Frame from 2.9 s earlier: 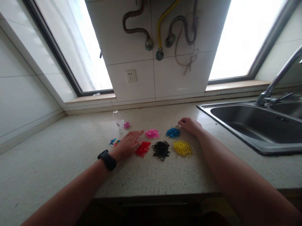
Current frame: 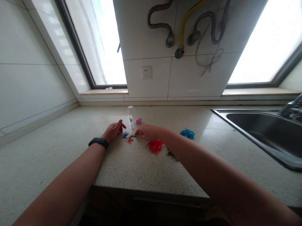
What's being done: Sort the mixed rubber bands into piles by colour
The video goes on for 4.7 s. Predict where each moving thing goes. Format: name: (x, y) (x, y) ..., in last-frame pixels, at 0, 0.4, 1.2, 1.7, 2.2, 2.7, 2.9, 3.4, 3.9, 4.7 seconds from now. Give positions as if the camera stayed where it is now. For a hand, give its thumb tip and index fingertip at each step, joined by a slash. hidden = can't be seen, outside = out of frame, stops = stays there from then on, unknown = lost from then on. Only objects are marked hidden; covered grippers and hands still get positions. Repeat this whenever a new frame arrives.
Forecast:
pink rubber band: hidden (136, 135) (141, 132) (160, 127) (186, 116) (187, 117) (185, 118) (185, 123) hidden hidden
pink rubber band: hidden hidden (142, 132) (144, 146) stops
right hand: (142, 136)/(135, 136) (143, 135)/(135, 136) (142, 132)/(141, 131) (162, 128)/(161, 127) (189, 119)/(190, 117) (190, 121)/(190, 118) (188, 121)/(187, 119) (186, 122)/(184, 122) (178, 133)/(171, 128) (179, 133)/(169, 128)

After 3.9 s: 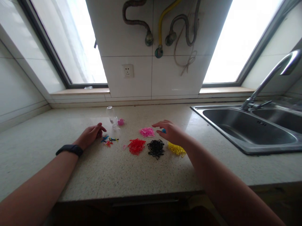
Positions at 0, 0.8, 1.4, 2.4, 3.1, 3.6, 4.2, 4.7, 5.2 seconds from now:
pink rubber band: (125, 147) (125, 147) (125, 147) (125, 147) (125, 144) (134, 134) (137, 135) (133, 134) (134, 133)
left hand: (102, 125)/(105, 132) (104, 125)/(106, 132) (116, 134)/(115, 134) (124, 146)/(125, 146) (125, 142)/(125, 143) (133, 136)/(134, 140) (135, 136)/(135, 141) (133, 133)/(133, 136) (136, 134)/(135, 135)
right hand: (157, 131)/(151, 126) (159, 131)/(150, 127) (175, 119)/(172, 117) (175, 120)/(172, 119) (174, 121)/(171, 120) stops

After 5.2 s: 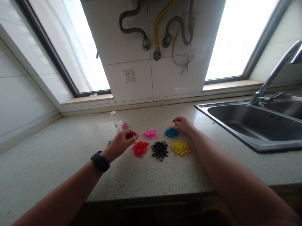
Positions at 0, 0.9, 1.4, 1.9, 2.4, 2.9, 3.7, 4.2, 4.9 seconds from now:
pink rubber band: (137, 136) (143, 134) hidden hidden hidden hidden hidden hidden hidden
blue rubber band: hidden hidden hidden hidden hidden hidden (113, 140) (120, 138) (130, 135)
blue rubber band: hidden hidden hidden hidden hidden hidden (112, 141) (119, 138) (128, 135)
left hand: (139, 137)/(138, 138) (144, 134)/(143, 137) (117, 132)/(119, 132) (110, 131)/(113, 131) (110, 130)/(113, 131) (110, 130)/(112, 131) (110, 130)/(112, 130) (110, 129)/(113, 131) (123, 134)/(126, 131)
right hand: (175, 122)/(173, 122) (174, 123)/(172, 123) (175, 123)/(172, 123) (175, 123)/(172, 123) (163, 121)/(160, 121) (115, 134)/(116, 135) (115, 140)/(116, 139) (124, 138)/(124, 139) (132, 135)/(132, 135)

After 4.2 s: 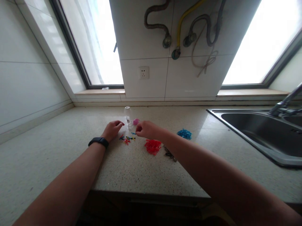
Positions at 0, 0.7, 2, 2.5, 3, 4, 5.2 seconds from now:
blue rubber band: (134, 133) (143, 132) (189, 120) (190, 123) (188, 127) (182, 129) hidden
blue rubber band: (133, 133) (141, 131) (153, 132) (154, 135) (153, 134) (154, 137) (154, 131)
left hand: (123, 124)/(124, 125) (137, 129)/(139, 127) (150, 134)/(150, 134) (152, 138)/(151, 137) (151, 138)/(150, 137) (151, 140)/(151, 138) (151, 134)/(151, 134)
right hand: (137, 134)/(137, 135) (146, 132)/(145, 132) (192, 122)/(192, 122) (191, 126)/(192, 124) (190, 127)/(191, 124) (185, 130)/(184, 129) (189, 124)/(188, 126)

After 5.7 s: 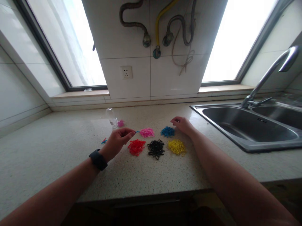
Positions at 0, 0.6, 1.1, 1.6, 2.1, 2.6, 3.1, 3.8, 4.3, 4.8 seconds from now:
blue rubber band: (138, 132) (152, 132) (164, 130) hidden hidden hidden hidden hidden hidden hidden
left hand: (135, 133)/(135, 134) (152, 132)/(151, 134) (164, 131)/(163, 131) (161, 129)/(162, 130) (121, 124)/(121, 123) unknown
right hand: (172, 121)/(171, 122) (171, 121)/(171, 123) (171, 121)/(170, 123) (171, 121)/(170, 123) (171, 122)/(170, 123) (171, 122)/(171, 124) (171, 123)/(171, 124) (143, 128)/(143, 129) (118, 143)/(121, 139) (118, 141)/(121, 139)

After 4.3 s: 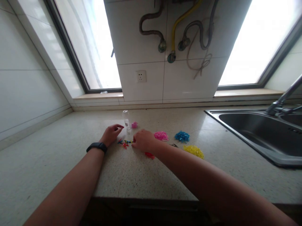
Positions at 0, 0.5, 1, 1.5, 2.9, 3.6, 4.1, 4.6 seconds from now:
yellow rubber band: (131, 143) (132, 143) (135, 141) (188, 133) (196, 141) (197, 148) hidden hidden
right hand: (133, 145)/(136, 141) (133, 143)/(135, 141) (137, 140)/(137, 140) (186, 131)/(187, 132) (200, 142)/(201, 140) (199, 150)/(199, 148) (201, 149)/(201, 147) (199, 150)/(198, 148)

